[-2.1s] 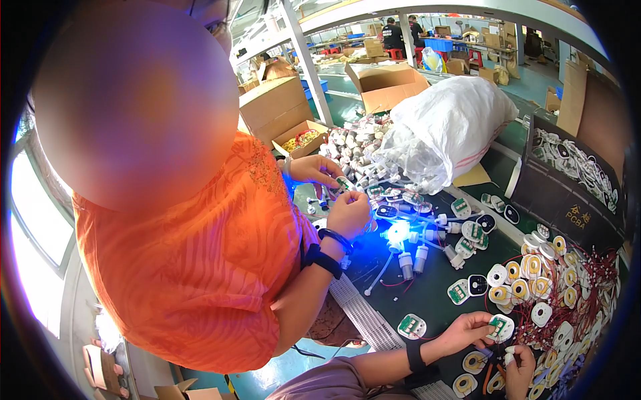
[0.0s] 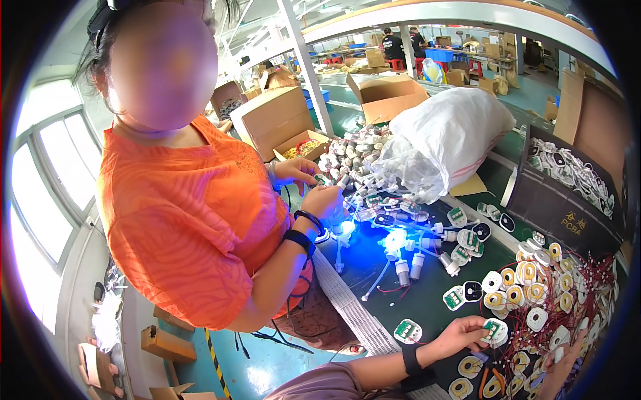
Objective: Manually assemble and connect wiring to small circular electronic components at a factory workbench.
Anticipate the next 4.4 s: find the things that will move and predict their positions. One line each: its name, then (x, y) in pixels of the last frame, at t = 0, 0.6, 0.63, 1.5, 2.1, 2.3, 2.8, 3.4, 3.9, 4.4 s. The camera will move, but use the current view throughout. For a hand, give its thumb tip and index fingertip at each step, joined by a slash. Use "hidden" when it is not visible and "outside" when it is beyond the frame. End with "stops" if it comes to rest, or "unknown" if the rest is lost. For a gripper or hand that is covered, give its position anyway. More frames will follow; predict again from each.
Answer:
right hand: (564, 347)/(583, 327) (521, 370)/(529, 347) (521, 371)/(529, 347) (519, 375)/(526, 353) (519, 381)/(527, 360) (520, 383)/(526, 363) (520, 385)/(523, 369) (519, 382)/(526, 361) stops

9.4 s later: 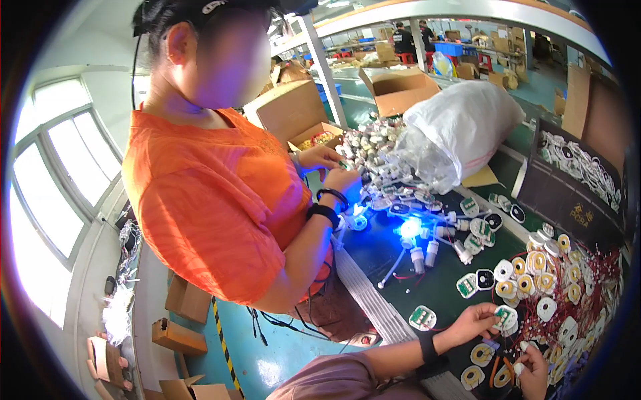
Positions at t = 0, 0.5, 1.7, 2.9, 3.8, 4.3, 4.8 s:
white housing with green circuit board: (506, 318) (505, 318) (504, 317) (503, 318) (489, 313) (493, 314) (493, 321)
left hand: (497, 320)/(503, 315) (498, 319)/(502, 314) (497, 318)/(503, 312) (497, 317)/(503, 313) (484, 308)/(487, 308) (488, 310)/(491, 299) (488, 317)/(494, 299)
right hand: (518, 366)/(525, 344) (516, 364)/(523, 341) (524, 360)/(533, 337) (541, 348)/(545, 325) unknown

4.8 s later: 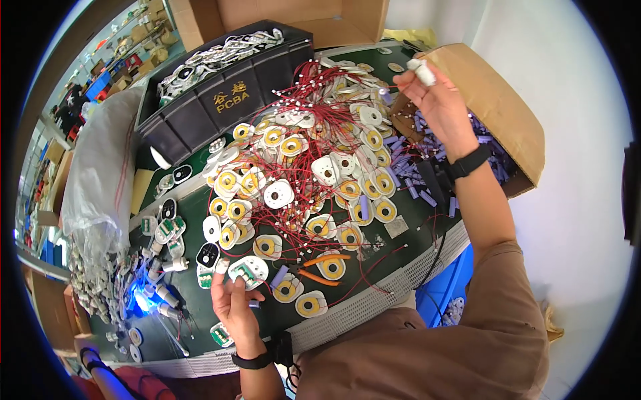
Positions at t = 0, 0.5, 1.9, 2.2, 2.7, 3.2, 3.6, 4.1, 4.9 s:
white housing with green circuit board: (248, 272) (271, 273) (227, 282) (232, 271) (258, 264) (268, 274) stops
purple battery with red lead: (279, 276) hidden (262, 304) (260, 281) (278, 293) (280, 297) (281, 301) (286, 303) (288, 304)
left hand: (238, 279)/(224, 261) (261, 278)/(263, 266) (218, 297)/(215, 287) (227, 285)/(223, 272) (256, 272)/(253, 260) (264, 270)/(267, 265) (266, 275)/(269, 265) stops
right hand: (423, 75)/(407, 66) (294, 255)/(287, 251) (310, 163)/(303, 155) (451, 25)/outside (282, 245)/(273, 241) (280, 269)/(273, 260) (285, 264)/(275, 259) (293, 261)/(279, 253) (288, 265)/(276, 256)

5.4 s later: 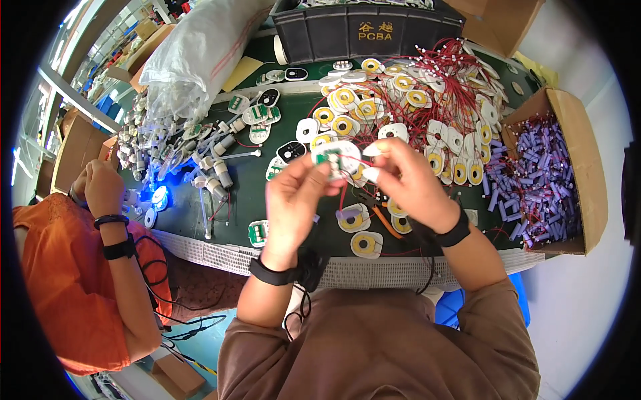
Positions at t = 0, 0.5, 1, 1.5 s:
white housing with green circuit board: (337, 160) (307, 148) (297, 138) (144, 94)
purple battery with red lead: (347, 213) (327, 205) (315, 181) hidden
white LED ring with red wires: hidden (417, 174) (399, 182) (218, 131)
left hand: (325, 164)/(332, 155) (295, 152)/(304, 150) (279, 144)/(289, 137) (144, 103)/(151, 96)
right hand: (377, 173)/(377, 154) (419, 159)/(418, 148) (409, 153)/(406, 144) (404, 157)/(395, 143)

